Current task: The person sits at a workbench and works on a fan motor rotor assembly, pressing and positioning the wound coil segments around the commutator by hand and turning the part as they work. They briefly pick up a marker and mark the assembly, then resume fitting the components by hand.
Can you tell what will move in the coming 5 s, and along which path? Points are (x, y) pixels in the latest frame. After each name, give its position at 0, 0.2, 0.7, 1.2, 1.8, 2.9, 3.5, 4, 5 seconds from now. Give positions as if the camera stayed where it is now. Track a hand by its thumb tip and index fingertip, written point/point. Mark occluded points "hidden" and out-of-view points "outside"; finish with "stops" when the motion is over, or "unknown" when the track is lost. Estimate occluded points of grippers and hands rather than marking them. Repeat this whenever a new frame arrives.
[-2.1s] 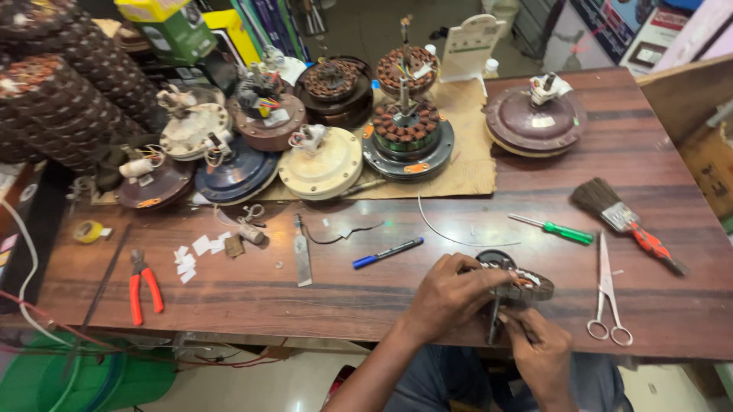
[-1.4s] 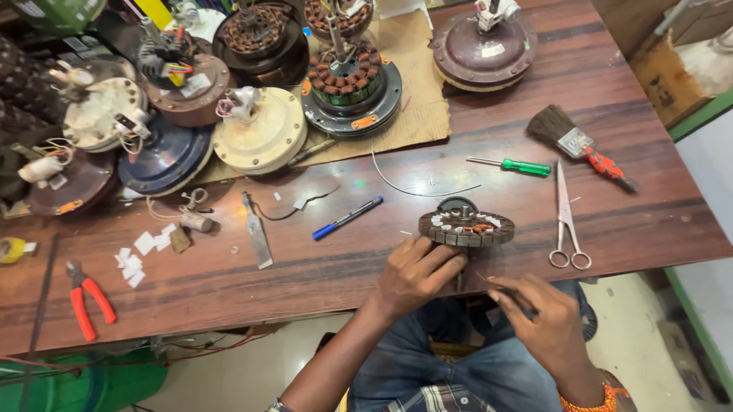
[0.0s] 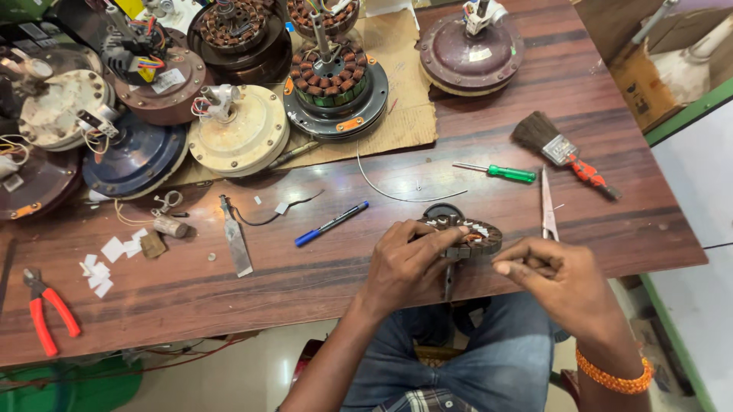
fan motor stator with copper coils and shaft: (463, 237) (462, 237) (457, 233) (446, 235) (455, 239) (451, 235) (440, 235) (453, 235) (458, 245)
thin copper wire: (489, 260) (470, 266) (462, 286) (473, 258) (487, 225) hidden hidden (466, 226) (467, 266)
left hand: (449, 263)/(463, 227) (452, 260)/(459, 230) (461, 279)/(463, 270) (453, 262)/(450, 266) (445, 269)/(440, 265) (440, 279)/(454, 271) (444, 264)/(437, 261) (447, 254)/(446, 260) (447, 260)/(455, 235)
right hand: (501, 268)/(499, 263) (484, 283)/(484, 275) (470, 293)/(470, 285) (460, 241)/(463, 231) (498, 225)/(500, 225) (452, 285)/(452, 281) (459, 241)/(463, 231) (473, 220)/(473, 220) (478, 282)/(477, 271)

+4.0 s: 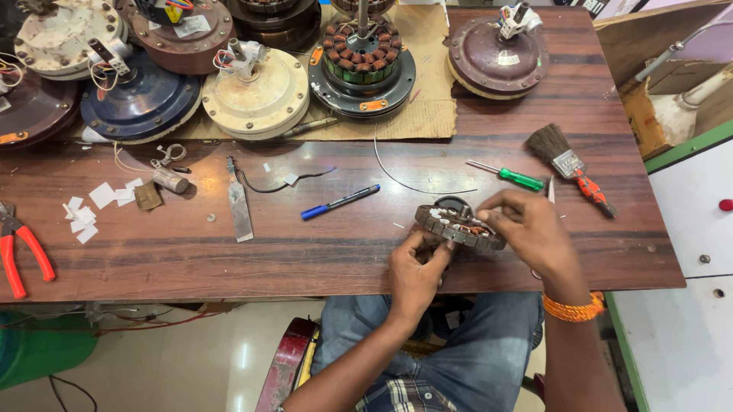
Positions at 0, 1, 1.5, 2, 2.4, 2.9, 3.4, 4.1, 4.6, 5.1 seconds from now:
thin copper wire: (472, 220) (471, 256) hidden hidden hidden (502, 231) (470, 257) (464, 283) (482, 256) (498, 231)
left hand: (450, 244)/(448, 250) (454, 247)/(467, 222) (450, 278)/(470, 260) (452, 266)/(445, 260) (446, 247)/(440, 250) (461, 253)/(475, 230) (455, 249)/(465, 224) (440, 270)/(447, 262) (450, 250)/(446, 254) (457, 261)/(463, 245)
right hand: (480, 214)/(479, 215) (480, 273)/(480, 262) (475, 272)/(469, 260) (474, 260)/(484, 255) (472, 212)/(476, 207) (517, 229)/(514, 232) (479, 272)/(478, 266) (475, 289)/(478, 279) (471, 219)/(473, 211) (515, 232)/(513, 233)

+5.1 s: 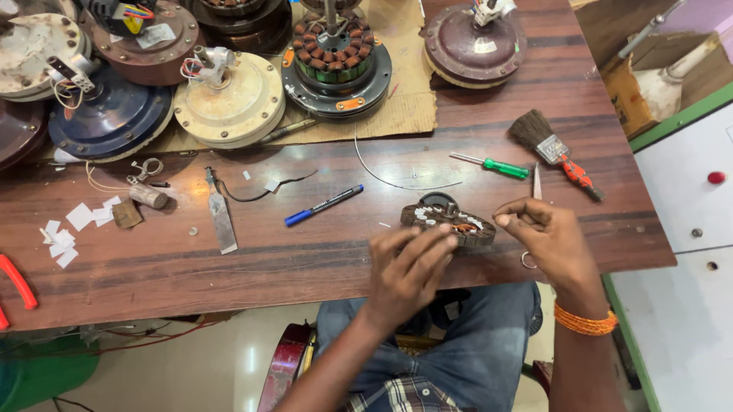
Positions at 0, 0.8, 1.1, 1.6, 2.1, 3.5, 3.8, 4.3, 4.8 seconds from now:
thin copper wire: (487, 222) (468, 259) (461, 274) (473, 248) (484, 223) (454, 270) (465, 247) (481, 213) (476, 246)
left hand: (445, 256)/(448, 241) (450, 280)/(466, 257) (431, 266)/(439, 258) (436, 247)/(429, 249) (437, 250)/(434, 233) (429, 269)/(433, 260) (437, 254)/(430, 250) (448, 254)/(443, 248) (444, 254)/(459, 223)
right hand: (504, 222)/(501, 223) (455, 270)/(455, 262) (472, 281)/(475, 271) (454, 216)/(459, 210) (501, 223)/(499, 225) (470, 280)/(472, 270) (456, 229)/(465, 225) (489, 207)/(493, 206) (489, 255)/(487, 250)

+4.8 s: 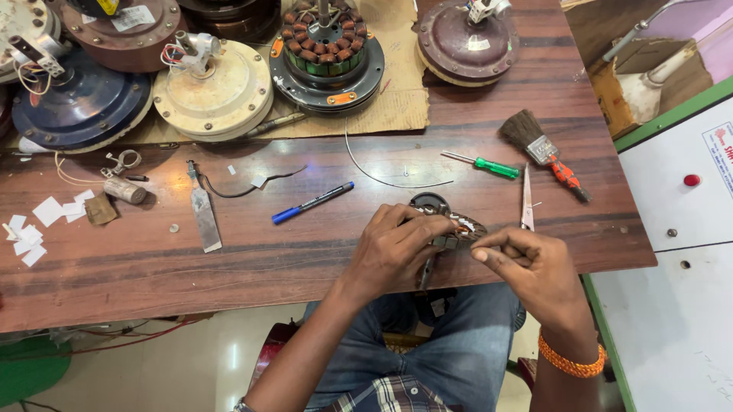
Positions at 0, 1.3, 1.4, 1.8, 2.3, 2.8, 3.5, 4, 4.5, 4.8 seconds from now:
fan motor stator with copper coils and shaft: (448, 229) (432, 224) (435, 224) (439, 227) (449, 230) (440, 228) (431, 224) (445, 229) (449, 233) (440, 229)
thin copper wire: (467, 245) hidden hidden (476, 219) (455, 259) hidden hidden (479, 225) (446, 266) (452, 256)
left hand: (436, 253)/(452, 222) (429, 250)/(421, 252) (431, 248)/(422, 250) (439, 256)/(434, 250) (437, 255)/(449, 223) (431, 279)/(444, 266) (429, 251)/(421, 258) (446, 257)/(453, 228) (440, 254)/(447, 226) (443, 278)/(452, 269)
right hand: (481, 254)/(478, 249) (442, 214)/(444, 206) (453, 207)/(457, 202) (488, 214)/(491, 217) (465, 275)/(464, 268) (442, 280)/(443, 276) (448, 212)/(454, 207) (495, 222)/(496, 225) (452, 279)/(455, 271) (434, 289)/(442, 286)

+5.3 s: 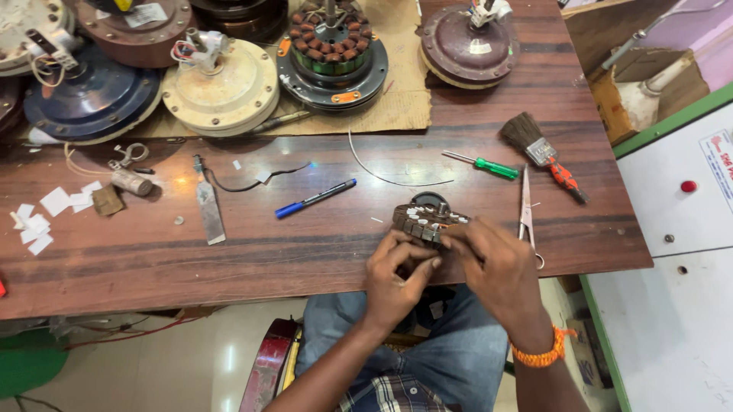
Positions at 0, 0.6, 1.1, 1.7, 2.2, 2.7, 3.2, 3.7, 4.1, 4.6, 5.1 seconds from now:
fan motor stator with copper coils and shaft: (433, 224) (441, 227) (450, 230) (440, 227) (431, 225) (443, 228) (448, 231) (439, 228) (439, 226) (433, 223) (445, 227)
thin copper wire: (461, 239) (470, 223) (457, 259) (449, 273) (464, 250) (477, 229) (459, 258) (441, 287) (443, 277) (463, 250) (482, 226)
left hand: (433, 261)/(429, 254) (429, 251)/(420, 246) (439, 252)/(453, 221) (426, 271)/(429, 261) (435, 252)/(431, 254) (444, 262)/(443, 236) (434, 259)/(447, 229) (424, 275)/(442, 267) (430, 269)/(437, 257) (435, 248)/(432, 254) (438, 257)/(459, 238)
right hand: (449, 238)/(453, 230) (489, 222)/(486, 224) (468, 273)/(469, 264) (459, 278)/(462, 270) (446, 218)/(449, 213) (491, 230)/(488, 231) (450, 266)/(453, 257) (453, 295)/(451, 283) (451, 289)/(452, 276) (450, 215)/(450, 208) (496, 224)/(493, 225)

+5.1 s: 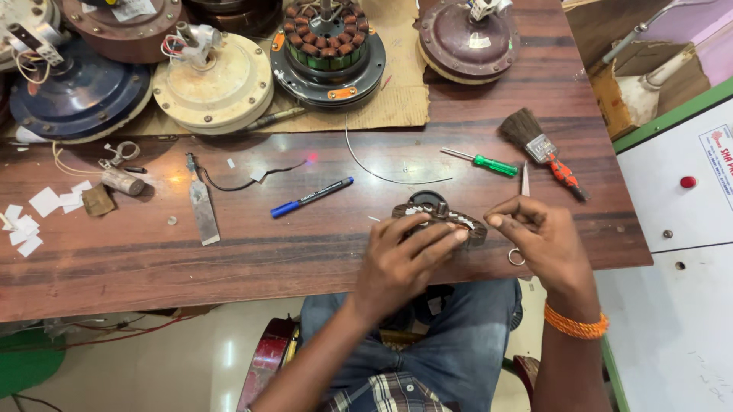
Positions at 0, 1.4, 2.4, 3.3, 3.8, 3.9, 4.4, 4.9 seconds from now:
fan motor stator with copper coils and shaft: (443, 225) (429, 221) (448, 230) (445, 224) (432, 219) (430, 215) (428, 220) (423, 221)
thin copper wire: (480, 223) hidden (465, 247) hidden hidden hidden (432, 266) hidden
left hand: (436, 256)/(458, 237) (428, 251)/(423, 251) (429, 259)/(459, 229) (422, 236)/(445, 208) (403, 249)/(433, 243) (402, 249)/(429, 242) (405, 262)/(412, 252) (419, 242)/(417, 247)
right hand: (494, 221)/(491, 222) (440, 224)/(444, 215) (475, 254)/(475, 253) (431, 252)/(428, 245) (422, 254)/(426, 248) (421, 253)/(425, 247) (445, 277)/(448, 265) (438, 210)/(438, 203)

